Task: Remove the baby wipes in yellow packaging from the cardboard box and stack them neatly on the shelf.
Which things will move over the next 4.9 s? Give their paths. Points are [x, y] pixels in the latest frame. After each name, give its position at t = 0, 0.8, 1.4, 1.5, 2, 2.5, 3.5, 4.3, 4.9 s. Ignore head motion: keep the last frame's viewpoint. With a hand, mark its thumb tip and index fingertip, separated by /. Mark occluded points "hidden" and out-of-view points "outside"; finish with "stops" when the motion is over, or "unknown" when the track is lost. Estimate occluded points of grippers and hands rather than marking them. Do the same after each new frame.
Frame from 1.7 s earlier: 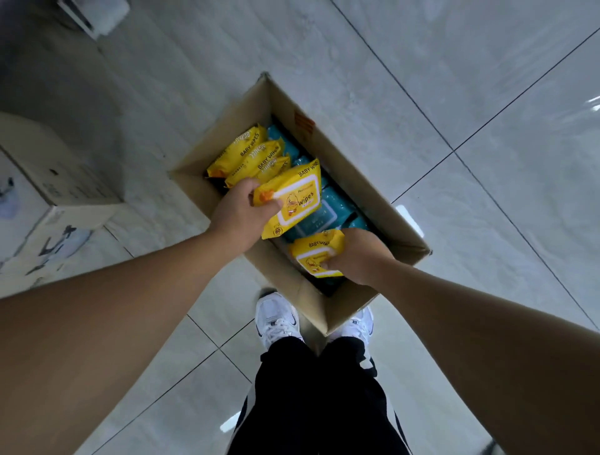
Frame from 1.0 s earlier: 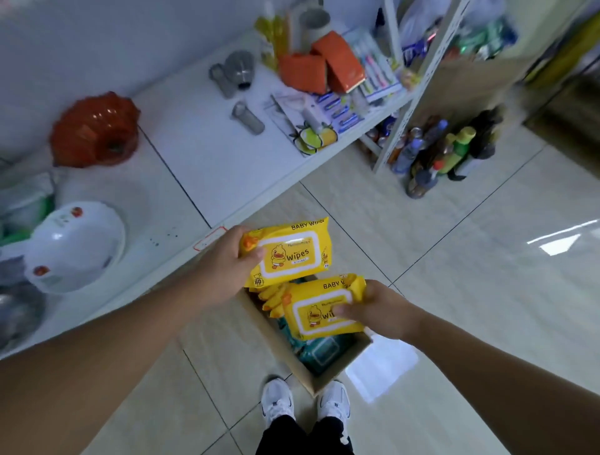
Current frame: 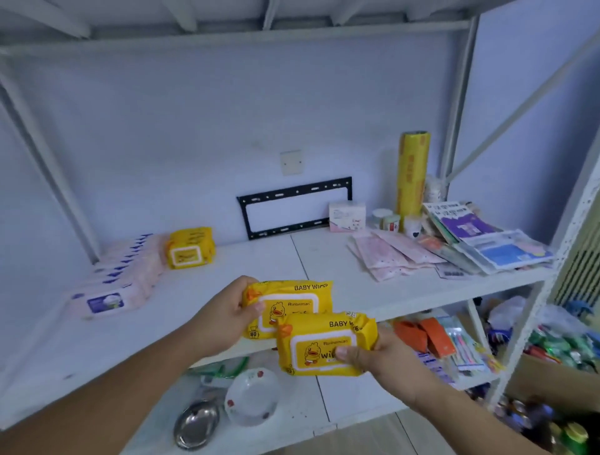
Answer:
yellow baby wipes pack: [289, 302] [120, 321] [169, 279] [178, 270] [188, 258] [188, 252] stops
yellow baby wipes pack: [325, 344] [155, 359] [189, 309] [196, 299] [204, 282] [192, 274] [186, 266] stops
left hand: [263, 301]/[265, 295] [85, 329]/[89, 323] [147, 281]/[150, 276] [159, 270]/[163, 265] [172, 256]/[175, 249] [168, 251]/[171, 249] [162, 268]/[166, 264] [149, 360]/[153, 361] [253, 424]/[255, 427]
right hand: [338, 350]/[329, 328] [137, 366]/[136, 349] [178, 302]/[178, 293] [186, 290]/[187, 282] [198, 272]/[200, 264] [183, 267]/[192, 261] [200, 267]/[220, 262] [205, 359]/[217, 358] outside

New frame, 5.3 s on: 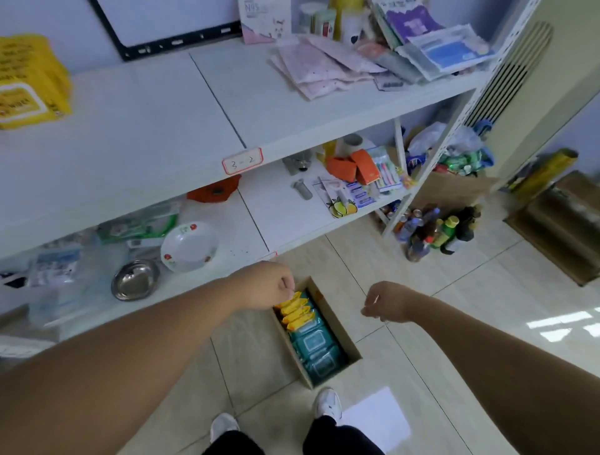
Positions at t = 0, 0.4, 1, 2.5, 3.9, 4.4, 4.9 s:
yellow baby wipes pack: [296, 314] [296, 314] [296, 314] [301, 307] [313, 140] [117, 102] outside
yellow baby wipes pack: [301, 322] [301, 322] [301, 322] [307, 321] [336, 177] [160, 150] outside
left hand: [292, 291]/[292, 293] [285, 312]/[285, 313] [288, 326]/[285, 328] [287, 303]/[288, 304] [277, 118]/[276, 123] [53, 94]/[46, 99] outside
right hand: [363, 311]/[371, 309] [351, 328]/[358, 328] [319, 334]/[324, 331] [316, 317]/[321, 318] [357, 155]/[369, 165] [201, 113]/[221, 121] [32, 137]/[48, 147]

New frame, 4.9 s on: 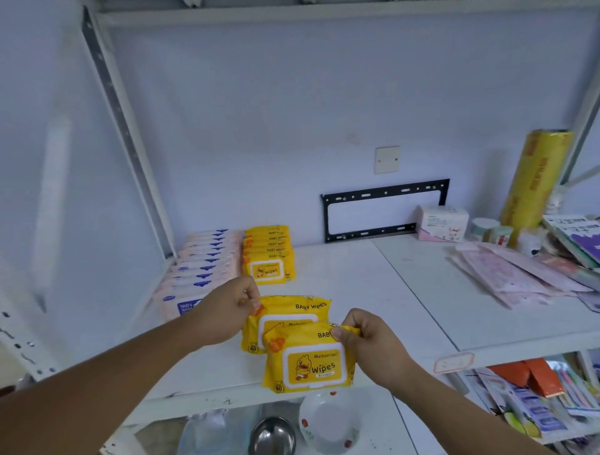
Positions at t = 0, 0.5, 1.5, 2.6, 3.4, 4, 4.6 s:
yellow baby wipes pack: [286, 314] [279, 279] [272, 262] [273, 258] hidden hidden hidden
yellow baby wipes pack: [310, 357] [284, 308] [266, 285] [269, 279] [263, 282] [263, 282] hidden
left hand: [259, 298]/[259, 302] [258, 272]/[259, 273] [258, 285]/[264, 250] [264, 276]/[263, 252] [299, 349]/[299, 340] outside outside
right hand: [335, 329]/[349, 341] [302, 286]/[312, 294] [269, 278]/[287, 267] [279, 279]/[295, 263] [352, 348]/[365, 349] outside outside

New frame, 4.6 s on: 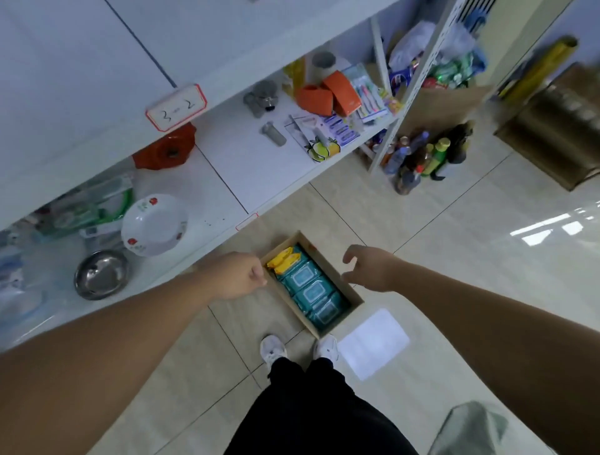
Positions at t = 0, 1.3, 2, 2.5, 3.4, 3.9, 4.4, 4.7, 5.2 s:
yellow baby wipes pack: [279, 258] [279, 258] [285, 256] [286, 260] [298, 231] [313, 137] outside outside outside
yellow baby wipes pack: [287, 264] [287, 264] [294, 270] [307, 278] [326, 262] [336, 187] [39, 88] outside outside
left hand: [267, 280]/[259, 283] [279, 274]/[274, 267] [273, 269]/[276, 262] [277, 268]/[275, 265] [288, 227]/[288, 227] [289, 125]/[286, 126] outside outside outside
right hand: [341, 278]/[345, 265] [299, 264]/[299, 253] [303, 269]/[306, 271] [314, 277]/[318, 279] [342, 265]/[344, 265] [373, 172]/[380, 172] outside outside outside

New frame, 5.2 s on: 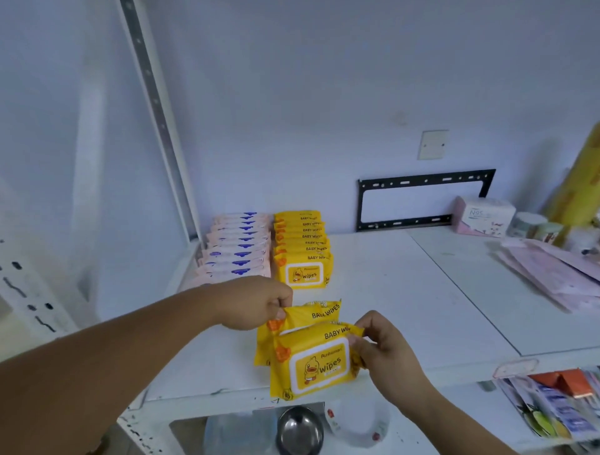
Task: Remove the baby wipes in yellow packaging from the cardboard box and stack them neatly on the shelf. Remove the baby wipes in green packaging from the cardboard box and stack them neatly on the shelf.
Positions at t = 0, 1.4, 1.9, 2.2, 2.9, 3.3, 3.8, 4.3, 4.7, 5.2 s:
yellow baby wipes pack: [298, 319] [313, 259] [312, 263] [312, 263] [312, 263] hidden hidden hidden hidden hidden
yellow baby wipes pack: [315, 361] [305, 293] [306, 291] [312, 290] [301, 286] [301, 286] hidden hidden hidden hidden
left hand: [286, 313]/[280, 316] [295, 294]/[303, 248] [297, 291]/[302, 246] [306, 290]/[305, 252] [411, 348]/[403, 330] outside/[561, 437] outside outside outside outside
right hand: [350, 337]/[357, 346] [307, 291]/[330, 271] [307, 288]/[335, 268] [328, 294]/[352, 275] [491, 376]/[495, 365] outside outside outside outside outside

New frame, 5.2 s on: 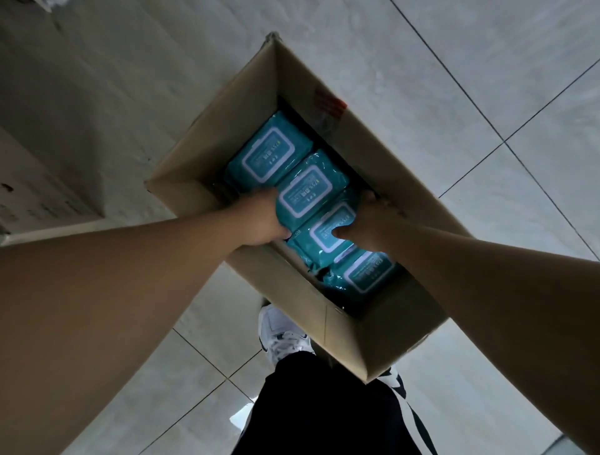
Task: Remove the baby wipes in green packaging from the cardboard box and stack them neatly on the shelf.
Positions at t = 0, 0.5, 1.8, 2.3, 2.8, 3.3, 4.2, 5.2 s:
green wipes pack: [307, 190] [308, 193] [298, 214] [289, 197] [268, 195] hidden hidden hidden
green wipes pack: [330, 230] [330, 234] [321, 249] [325, 237] [345, 241] hidden hidden hidden
left hand: [292, 236]/[288, 204] [295, 227]/[279, 189] [292, 227]/[281, 209] [286, 211]/[278, 197] [251, 218]/[256, 206] unknown
right hand: [332, 229]/[369, 191] [333, 217]/[355, 211] [321, 241]/[347, 229] [321, 234]/[332, 229] [346, 242]/[348, 225] unknown

